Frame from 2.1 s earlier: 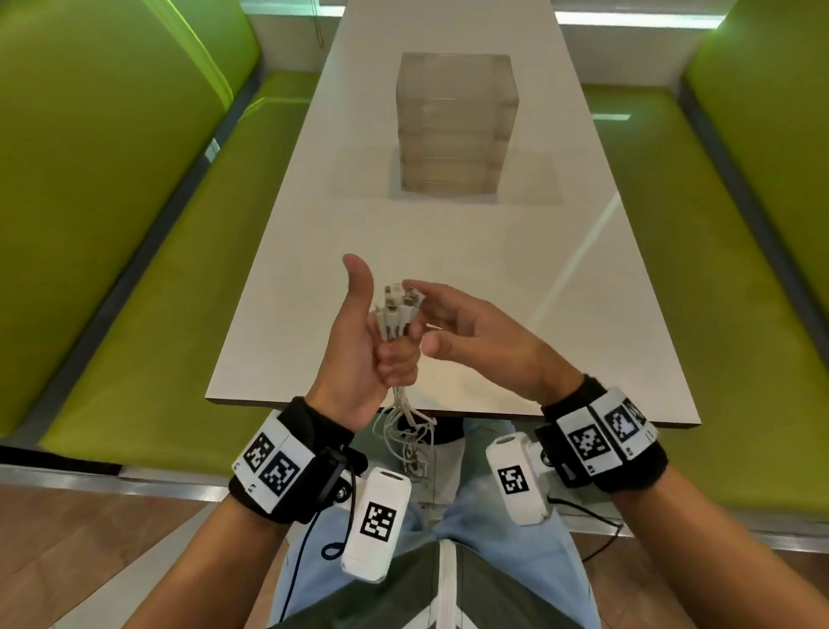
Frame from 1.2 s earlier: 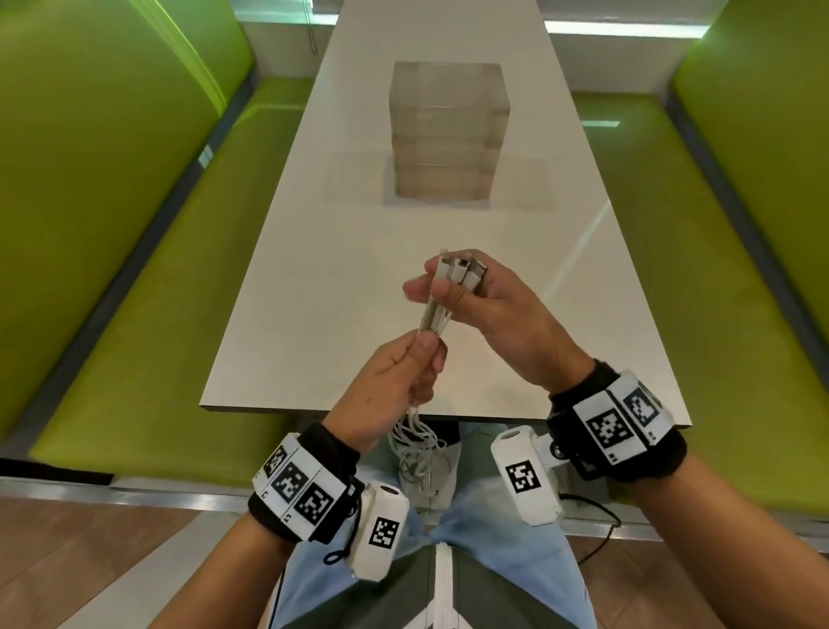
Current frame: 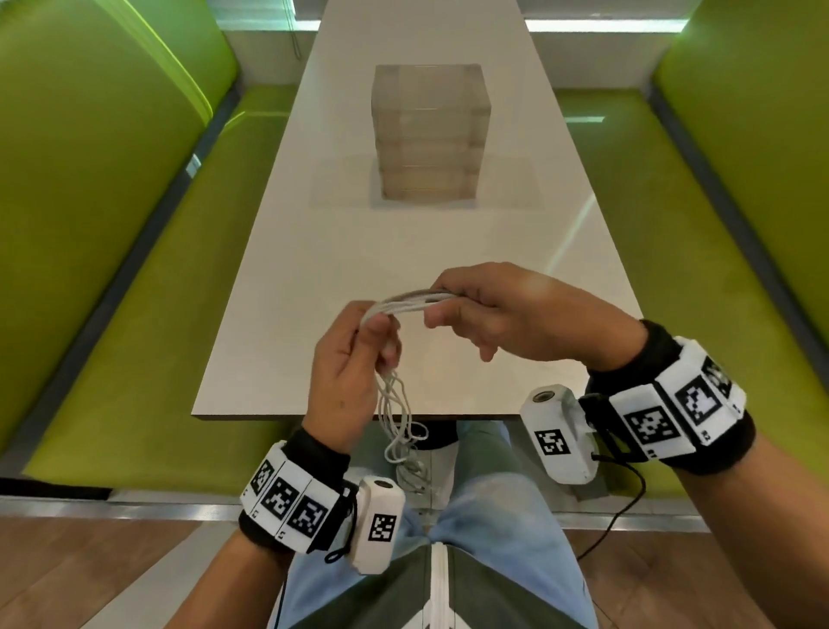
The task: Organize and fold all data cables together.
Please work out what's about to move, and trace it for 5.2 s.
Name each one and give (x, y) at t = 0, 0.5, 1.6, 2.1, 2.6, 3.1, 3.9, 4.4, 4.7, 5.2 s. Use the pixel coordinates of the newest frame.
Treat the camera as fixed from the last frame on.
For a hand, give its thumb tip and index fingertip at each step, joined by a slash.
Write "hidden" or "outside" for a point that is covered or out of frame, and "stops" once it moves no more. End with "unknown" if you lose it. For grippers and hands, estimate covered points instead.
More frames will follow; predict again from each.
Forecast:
bundle of white data cables: (391, 324) (397, 373) (455, 316) (476, 293) (440, 362) (420, 448) (453, 433) (452, 419) (449, 411) (456, 345)
left hand: (382, 305)/(402, 324) (384, 313)/(404, 320) (440, 359)/(445, 335) (442, 365)/(445, 404) (422, 378)/(433, 425) (460, 410)/(453, 449) (458, 444)/(445, 471) (461, 424)/(445, 450) (461, 405)/(461, 427) (447, 388)/(454, 424)
right hand: (423, 307)/(442, 326) (379, 398)/(391, 402) (438, 320)/(429, 358) (461, 285)/(450, 322) (453, 373)/(446, 383) (443, 412)/(449, 415) (448, 460)/(453, 462) (454, 437)/(482, 436) (449, 439)/(464, 430) (472, 357)/(510, 358)

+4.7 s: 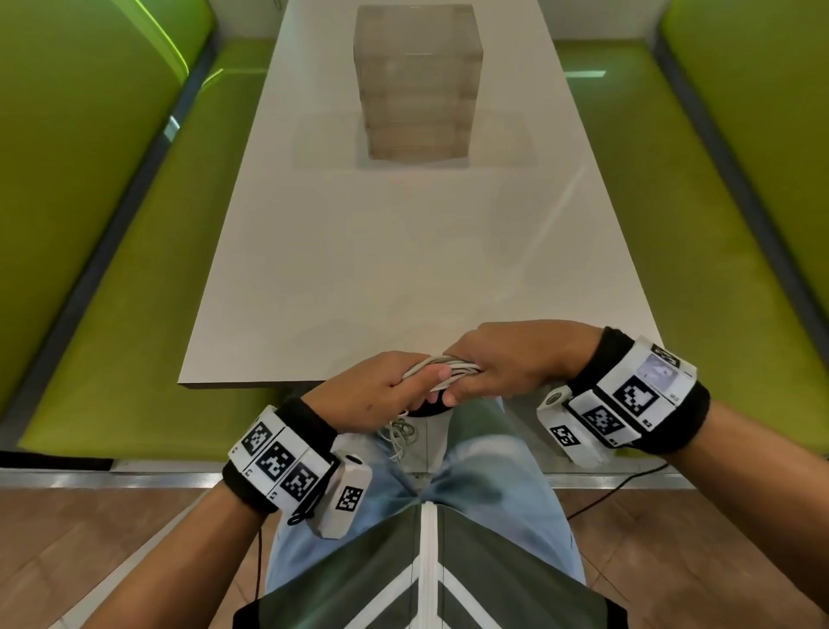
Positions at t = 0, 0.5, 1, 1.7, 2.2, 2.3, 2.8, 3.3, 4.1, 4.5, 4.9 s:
bundle of white data cables: (438, 372) (444, 304) (427, 263) (390, 321) (384, 343) (390, 352) (420, 312) (455, 259) (429, 355) (422, 395) (434, 387)
left hand: (450, 366)/(450, 389) (434, 348)/(443, 385) (382, 280)/(415, 300) (335, 272)/(403, 281) (401, 293)/(395, 309) (409, 299)/(405, 315) (445, 352)/(427, 305) (446, 342)/(435, 359) (390, 307)/(442, 384) (450, 413)/(433, 425) (447, 401)/(426, 424)
right hand: (438, 400)/(454, 392) (459, 316)/(499, 316) (435, 286)/(473, 306) (386, 356)/(402, 363) (375, 376)/(356, 366) (381, 383)/(368, 386) (395, 327)/(397, 357) (418, 276)/(430, 304) (444, 382)/(450, 378) (443, 396)/(442, 389) (434, 421)/(431, 413)

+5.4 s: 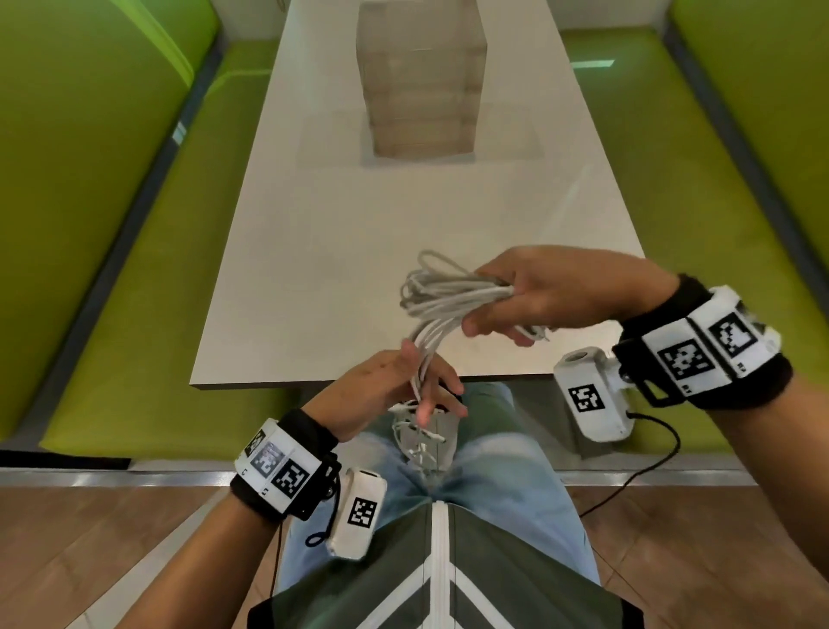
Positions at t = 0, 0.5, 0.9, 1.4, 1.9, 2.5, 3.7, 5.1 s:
bundle of white data cables: (447, 301) (448, 273) (399, 317) (396, 354) (404, 353) (475, 247) (434, 316) (447, 304)
left hand: (417, 331)/(465, 380) (388, 293)/(424, 300) (353, 271)/(386, 266) (415, 314)/(396, 298) (417, 304)/(396, 304) (455, 330)/(452, 366) (421, 354)/(440, 364) (409, 325)/(430, 365)
right hand: (456, 327)/(487, 328) (453, 304)/(476, 315) (382, 369)/(407, 348) (383, 395)/(373, 395) (373, 384)/(380, 395) (435, 271)/(435, 288) (444, 358)/(462, 349) (458, 333)/(477, 335)

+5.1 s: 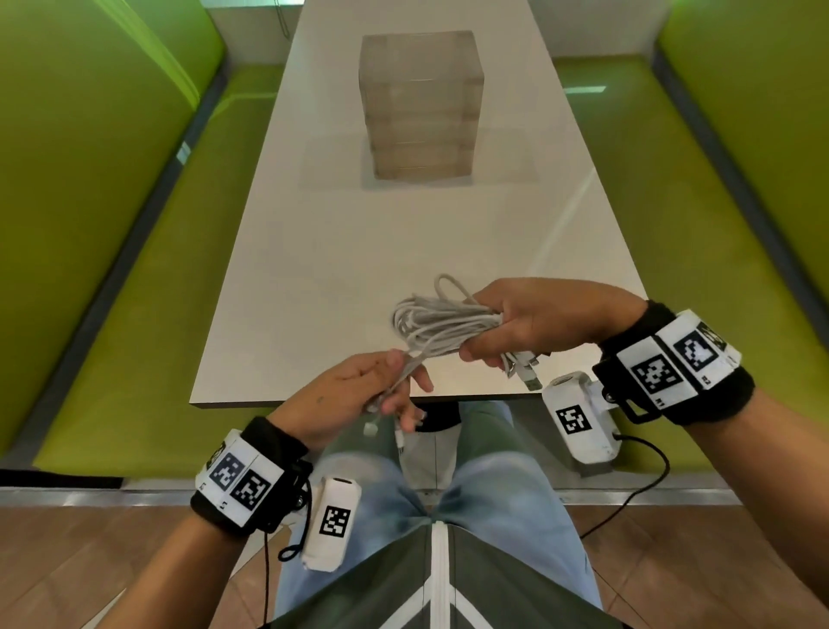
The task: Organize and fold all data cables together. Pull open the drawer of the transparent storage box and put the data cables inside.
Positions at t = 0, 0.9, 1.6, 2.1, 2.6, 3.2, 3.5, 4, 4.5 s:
bundle of white data cables: (447, 326) (379, 326) (363, 348) (329, 358) (306, 352) (335, 364) (335, 359) (338, 343) (337, 347)
transparent storage box: (421, 106) (421, 106) (421, 106) (421, 106) (427, 105) (415, 180) (404, 197) (385, 238) (389, 241)
clear drawer with yellow handle: hidden hidden hidden hidden hidden (399, 240) (393, 265) (390, 320) (400, 334)
left hand: (409, 346)/(430, 385) (337, 311)/(335, 294) (357, 291)/(353, 282) (347, 316)/(328, 305) (341, 349)/(322, 335) (363, 320)/(340, 305) (358, 319)/(343, 290) (373, 316)/(365, 268) (371, 311)/(363, 268)
right hand: (457, 354)/(476, 356) (367, 360)/(375, 347) (357, 381)/(343, 371) (437, 148)/(437, 115) (460, 102)/(454, 82) (438, 185)/(441, 142) (431, 236)/(422, 213) (451, 280)/(446, 249) (405, 376)/(393, 334)

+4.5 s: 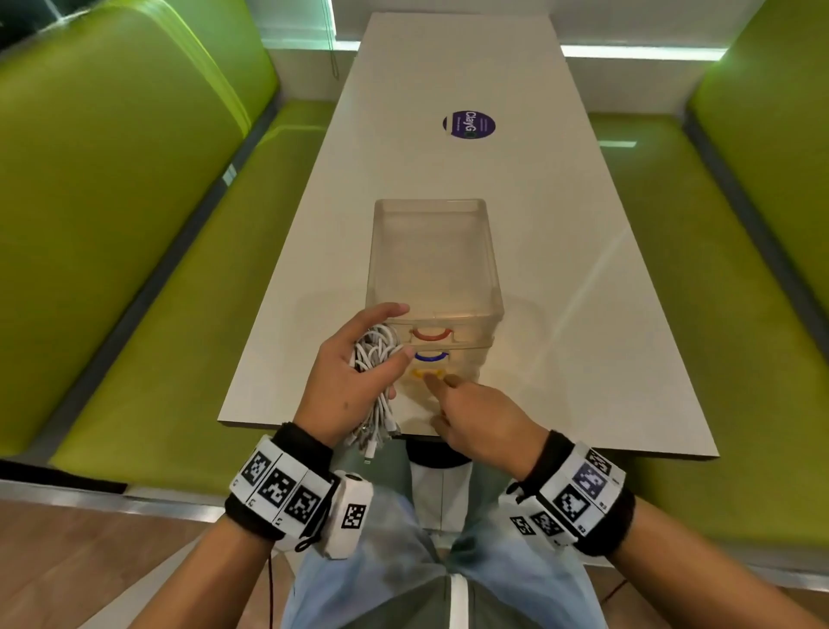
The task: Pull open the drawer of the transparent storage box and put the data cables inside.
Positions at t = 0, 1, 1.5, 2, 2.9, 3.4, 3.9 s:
bundle of white data cables: (374, 383) (363, 396) (399, 399) (424, 403) (413, 397) (419, 401) (413, 395)
clear drawer with yellow handle: (431, 372) (422, 434) (422, 434) (422, 434) (421, 424) (419, 427) (423, 406)
left hand: (410, 349)/(408, 308) (406, 354)/(388, 286) (383, 372)/(382, 336) (419, 343)/(415, 280) (383, 322)/(407, 283) stops
right hand: (431, 415)/(423, 370) (410, 479)/(408, 397) (383, 429)/(375, 356) (456, 429)/(457, 418) (401, 435)/(445, 399) (453, 463)/(438, 422) (457, 429)/(431, 391)

